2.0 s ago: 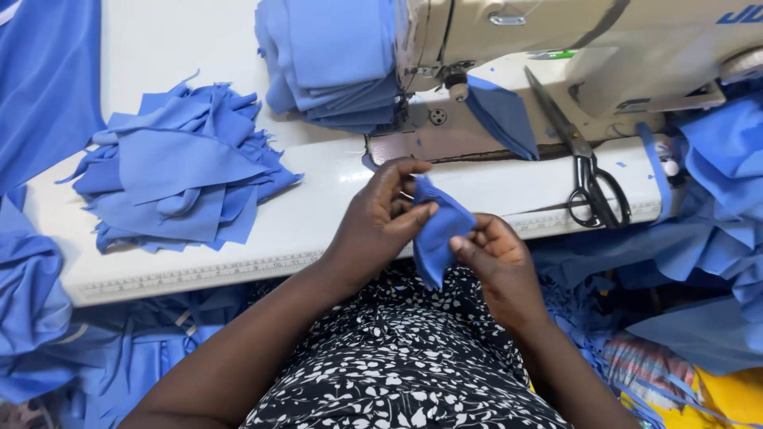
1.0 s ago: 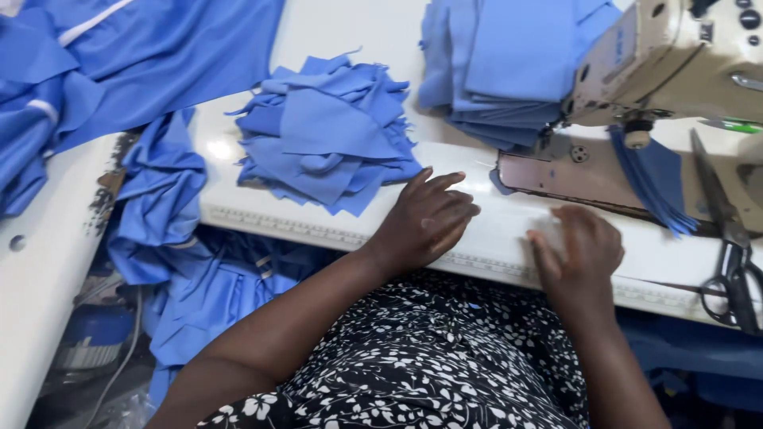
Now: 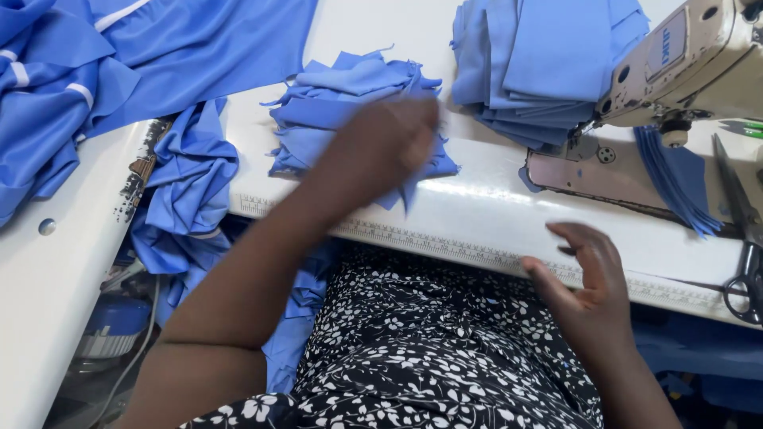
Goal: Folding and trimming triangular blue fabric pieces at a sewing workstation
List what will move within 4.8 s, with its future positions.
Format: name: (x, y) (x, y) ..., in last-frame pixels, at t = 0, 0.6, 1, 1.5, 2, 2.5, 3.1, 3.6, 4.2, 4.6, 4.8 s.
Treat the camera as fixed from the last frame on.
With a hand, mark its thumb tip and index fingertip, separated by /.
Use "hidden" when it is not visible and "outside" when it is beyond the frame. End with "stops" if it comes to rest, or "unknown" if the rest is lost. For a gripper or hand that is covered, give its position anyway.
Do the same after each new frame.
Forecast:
blue fabric triangle: (403, 161) (544, 200) (516, 215) (542, 218) (558, 215) (558, 215) (558, 215) hidden hidden hidden hidden
blue fabric triangle: hidden (388, 125) (388, 125) (388, 125) (412, 109) (421, 68) (569, 259) (510, 234) (503, 211) (507, 221) (508, 218)
left hand: (427, 142)/(429, 150) (490, 191)/(502, 193) (474, 224)/(494, 205) (519, 248)/(518, 185) (410, 111)/(402, 106) (413, 60)/(407, 72) (523, 231)/(518, 210) (490, 215)/(480, 212) (480, 195)/(470, 184) (524, 258)/(531, 206) (509, 238)/(513, 196)
right hand: (523, 270)/(545, 227) (595, 247)/(576, 234) (522, 258)/(526, 229) (531, 268)/(557, 223) (590, 282)/(602, 251) (587, 289)/(582, 267) (586, 247)/(576, 238) (567, 262)/(561, 259) (551, 239)/(561, 235) (551, 245)/(575, 240) (585, 236)/(602, 241)

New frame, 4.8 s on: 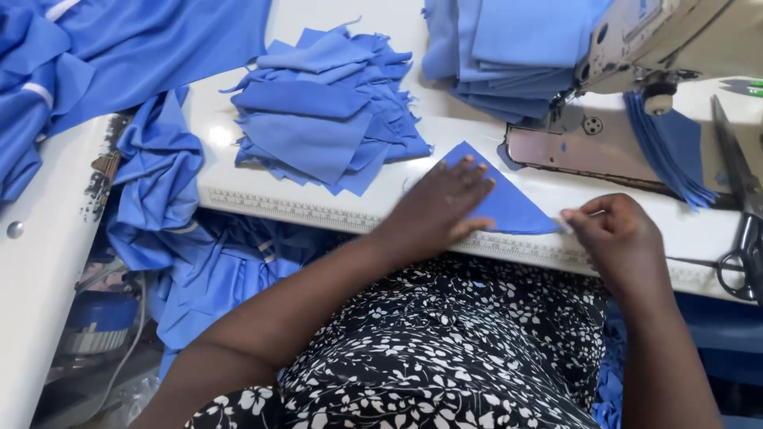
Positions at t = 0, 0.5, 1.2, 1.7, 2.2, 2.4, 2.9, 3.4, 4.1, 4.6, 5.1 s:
blue fabric triangle: (312, 54) (332, 57) (464, 185) (516, 290) (524, 229) (517, 181) (514, 171) (498, 190) (482, 193) stops
blue fabric triangle: hidden hidden hidden hidden hidden hidden hidden hidden hidden (342, 62) (341, 22)
left hand: (483, 221)/(486, 175) (322, 63)/(323, 61) (478, 121)/(481, 123) (453, 258)/(460, 259) (454, 208)/(472, 201) (447, 180)/(466, 179) (434, 188)/(450, 192) (425, 197)/(436, 202) (497, 222)/(504, 172) (345, 75)/(338, 60) outside
right hand: (564, 214)/(582, 218) (584, 207)/(590, 217) (559, 215)/(576, 164) (551, 287)/(543, 284) (585, 248)/(578, 235) (591, 214)/(581, 203) (556, 210)/(573, 193) (540, 222)/(552, 204) (569, 223)/(588, 207) (602, 215)/(620, 212) (604, 227)/(631, 210)

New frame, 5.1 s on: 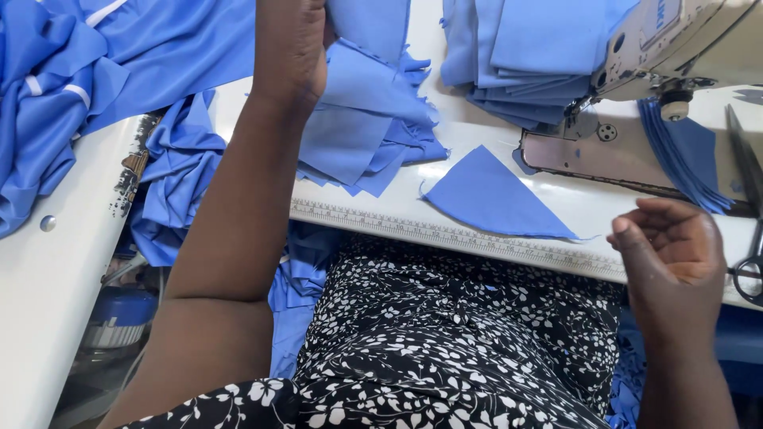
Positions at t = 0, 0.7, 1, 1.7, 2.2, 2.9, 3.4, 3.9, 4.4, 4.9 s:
blue fabric triangle: (367, 24) (522, 255) (528, 246) (506, 184) (501, 186) (495, 189) stops
blue fabric triangle: (340, 143) (340, 143) (340, 143) (340, 143) (340, 143) (340, 143) (340, 143) (340, 143) (319, 47) (550, 255)
left hand: outside (509, 221)/(514, 244) (512, 198)/(519, 212) (446, 180)/(458, 181) (449, 185)/(451, 197) (434, 126)/(439, 110) (350, 33)/(341, 40) (316, 105)/(319, 106) (292, 26)/(282, 47) (508, 267)/(497, 202)
right hand: (620, 224)/(646, 208) (552, 231)/(546, 221) (537, 222)/(525, 236) (563, 223)/(552, 218) (554, 232)/(540, 223) (620, 241)/(604, 226) (609, 250)/(603, 239) (588, 252)/(581, 238) (572, 257)/(565, 244) (537, 252)/(532, 243)

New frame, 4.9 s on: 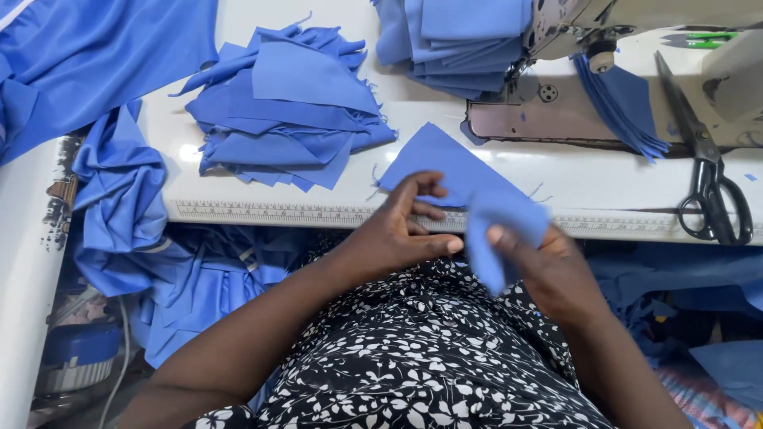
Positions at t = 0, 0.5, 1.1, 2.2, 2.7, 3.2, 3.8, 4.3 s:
blue fabric triangle: (503, 236) (460, 168) (447, 174) (435, 180) stops
blue fabric wedge: (304, 75) (304, 75) (304, 75) (307, 81) (317, 70) (532, 189) (545, 154) (545, 154)
blue fabric triangle: hidden hidden hidden hidden hidden (225, 61) (252, 55) (297, 67)
left hand: (458, 255)/(445, 188) (426, 157)/(415, 148) (412, 178)/(409, 152) (276, 63)/(255, 59) (289, 41)/(279, 54) (360, 126)/(361, 124) (218, 39)/(191, 62) (300, 49)/(290, 60)
right hand: (491, 235)/(486, 225) (514, 192)/(517, 164) (502, 193)/(516, 170) (541, 179)/(551, 172) (534, 192)/(543, 177) (556, 178)/(535, 153) (528, 199)/(534, 169) (502, 218)/(507, 173)

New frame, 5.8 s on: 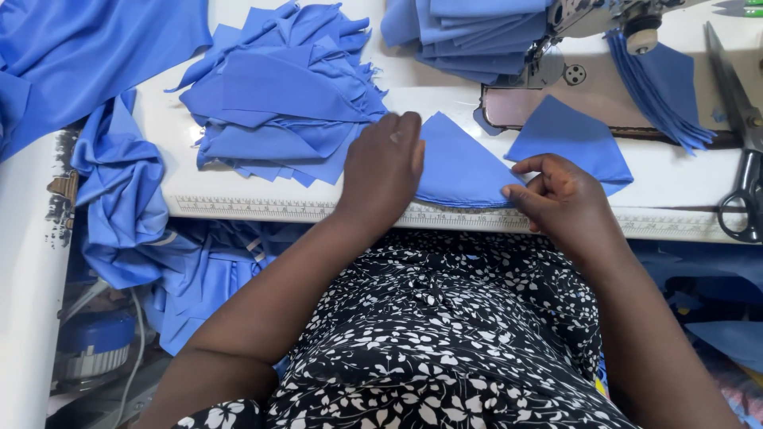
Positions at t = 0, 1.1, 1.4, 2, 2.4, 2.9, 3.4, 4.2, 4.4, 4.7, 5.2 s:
blue fabric triangle: (284, 87) (284, 87) (294, 92) (479, 224) (461, 229) (468, 153) (454, 165) stops
left hand: (422, 145)/(414, 140) (434, 182)/(420, 113) (250, 79)/(232, 91) (455, 202)/(437, 197) (454, 193)/(456, 186) (394, 147)/(407, 148) (390, 173)/(405, 177) (391, 144)/(397, 149) (387, 163)/(387, 164) (398, 188)/(370, 204) (396, 177)/(384, 181)
right hand: (507, 191)/(512, 177) (513, 239)/(526, 183) (526, 241)/(535, 197) (489, 254)/(486, 211) (478, 259)/(470, 235) (554, 182)/(541, 174) (542, 211)/(516, 194) (515, 217)/(502, 195) (513, 218)/(500, 194) (511, 216)/(499, 194) (530, 214)/(520, 193)

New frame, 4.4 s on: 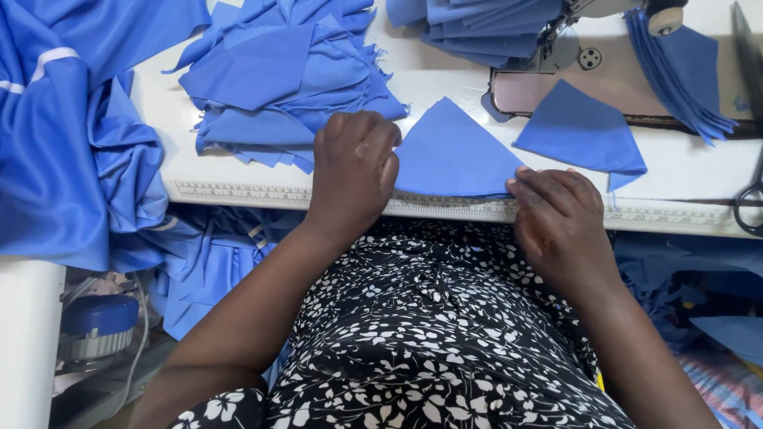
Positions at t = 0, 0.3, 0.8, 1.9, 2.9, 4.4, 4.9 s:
blue fabric triangle: (453, 155) (451, 152) (457, 152) (471, 153) (461, 153) stops
large black-handled scissors: (755, 122) (755, 122) (755, 122) (755, 122) outside (642, 286) (614, 274)
left hand: (390, 148)/(389, 150) (400, 175)/(372, 191) (398, 164)/(386, 167) (444, 163)/(460, 136) (489, 188)/(490, 128) (475, 224)/(498, 195) (461, 219)/(498, 193)
right hand: (518, 208)/(506, 183) (516, 205)/(505, 182) (536, 204)/(526, 182) (516, 212)/(513, 181) (750, 212)/outside (631, 370)/(702, 371) (597, 358)/(661, 342)

